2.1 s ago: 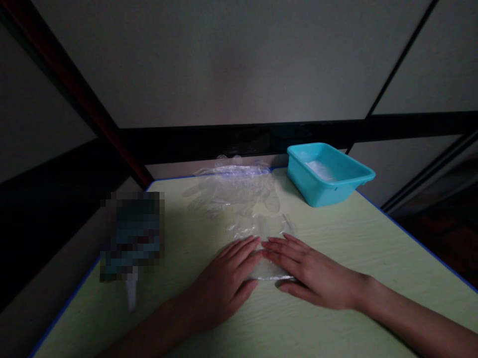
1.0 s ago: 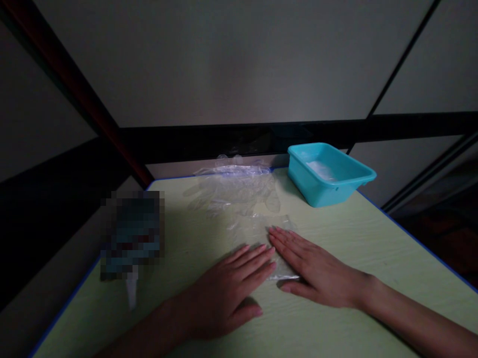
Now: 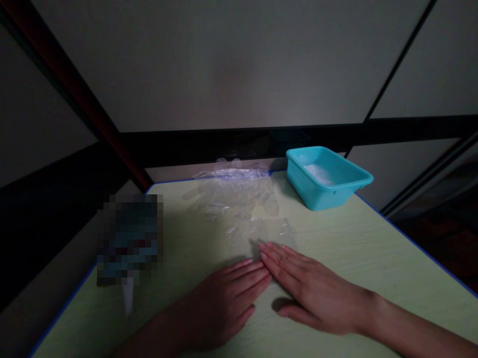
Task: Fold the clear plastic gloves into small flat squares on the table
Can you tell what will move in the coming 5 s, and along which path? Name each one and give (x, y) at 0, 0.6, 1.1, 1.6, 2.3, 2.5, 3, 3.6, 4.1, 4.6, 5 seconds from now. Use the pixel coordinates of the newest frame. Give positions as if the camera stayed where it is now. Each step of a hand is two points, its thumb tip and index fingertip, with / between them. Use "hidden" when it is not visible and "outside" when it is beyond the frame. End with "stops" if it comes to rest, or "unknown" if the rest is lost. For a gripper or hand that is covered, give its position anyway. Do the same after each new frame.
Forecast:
left hand: (248, 307)/(273, 281) (253, 328)/(268, 271) (241, 288)/(258, 278) (241, 284)/(254, 279) (242, 284)/(255, 280) (242, 283)/(255, 280) (243, 284)/(254, 281) (243, 283)/(254, 280) (242, 283)/(256, 279) stops

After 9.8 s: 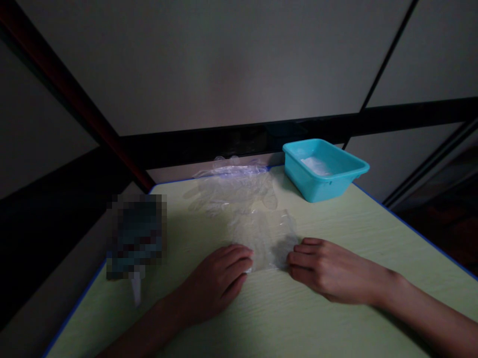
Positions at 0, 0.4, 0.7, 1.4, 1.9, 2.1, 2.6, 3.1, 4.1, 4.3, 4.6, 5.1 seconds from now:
left hand: (243, 273)/(256, 268) (243, 273)/(256, 269) (244, 273)/(257, 270) (243, 273)/(258, 263) (243, 272)/(258, 265) (243, 273)/(258, 265) (244, 273)/(258, 266) (245, 273)/(259, 266) (243, 273)/(258, 265) (243, 273)/(258, 266) (241, 271)/(256, 259) (239, 258)/(247, 260)
right hand: (296, 279)/(301, 282) (295, 279)/(301, 282) (295, 279)/(301, 282) (296, 279)/(300, 283) (297, 278)/(299, 282) (296, 278)/(300, 281) (295, 277)/(298, 280) (299, 275)/(305, 278) (296, 261)/(300, 263) (297, 261)/(295, 263) (298, 251)/(290, 254) (296, 242)/(295, 249)

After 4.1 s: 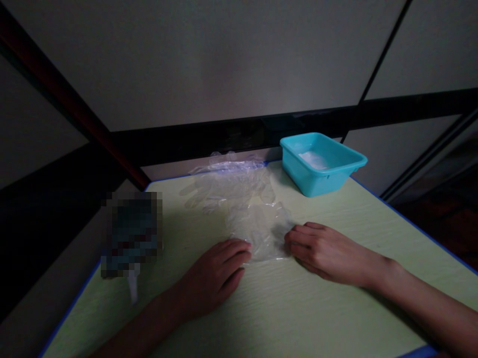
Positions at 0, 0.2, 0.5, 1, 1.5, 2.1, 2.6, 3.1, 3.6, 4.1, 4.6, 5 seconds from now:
clear plastic glove: (261, 233) (260, 233) (259, 229) (259, 226) (258, 225) (258, 229) (271, 269) (261, 271) (255, 256) stops
left hand: (240, 268)/(255, 261) (240, 268)/(255, 261) (238, 266)/(253, 254) (236, 253)/(244, 255) (234, 251)/(239, 259) (233, 253)/(238, 259) (234, 254)/(229, 265) (231, 237)/(225, 244) (255, 203)/(261, 197) (232, 238)/(236, 230) (229, 237)/(234, 238) (228, 235)/(233, 232)
right hand: (293, 255)/(296, 257) (294, 255)/(292, 257) (295, 245)/(286, 248) (292, 237)/(292, 243) (292, 237)/(293, 244) (293, 246)/(286, 249) (301, 232)/(307, 238) (285, 237)/(293, 238) (290, 239)/(295, 238) (281, 236)/(269, 217) (267, 245)/(252, 213) (269, 242)/(255, 211)

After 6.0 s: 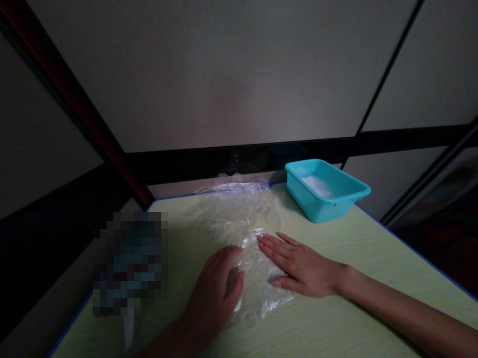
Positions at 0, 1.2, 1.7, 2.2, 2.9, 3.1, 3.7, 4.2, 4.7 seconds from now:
left hand: (239, 271)/(244, 253) (234, 253)/(237, 254) (239, 259)/(242, 262) (240, 262)/(244, 264) stops
right hand: (274, 291)/(258, 246) (293, 298)/(306, 303) (296, 298)/(306, 302) (295, 300)/(305, 303) (290, 296)/(302, 300) (290, 297)/(301, 301) (297, 294)/(293, 299) (285, 286)/(285, 287) (287, 282)/(284, 287)

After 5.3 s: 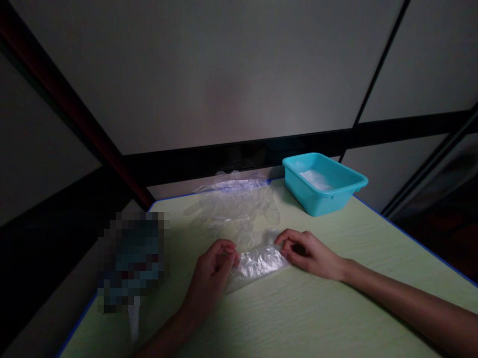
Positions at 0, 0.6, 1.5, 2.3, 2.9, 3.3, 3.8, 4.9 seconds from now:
left hand: (236, 254)/(235, 253) (236, 254)/(237, 252) (240, 260)/(241, 266) stops
right hand: (282, 254)/(277, 251) (282, 251)/(275, 245) (283, 262)/(275, 262) stops

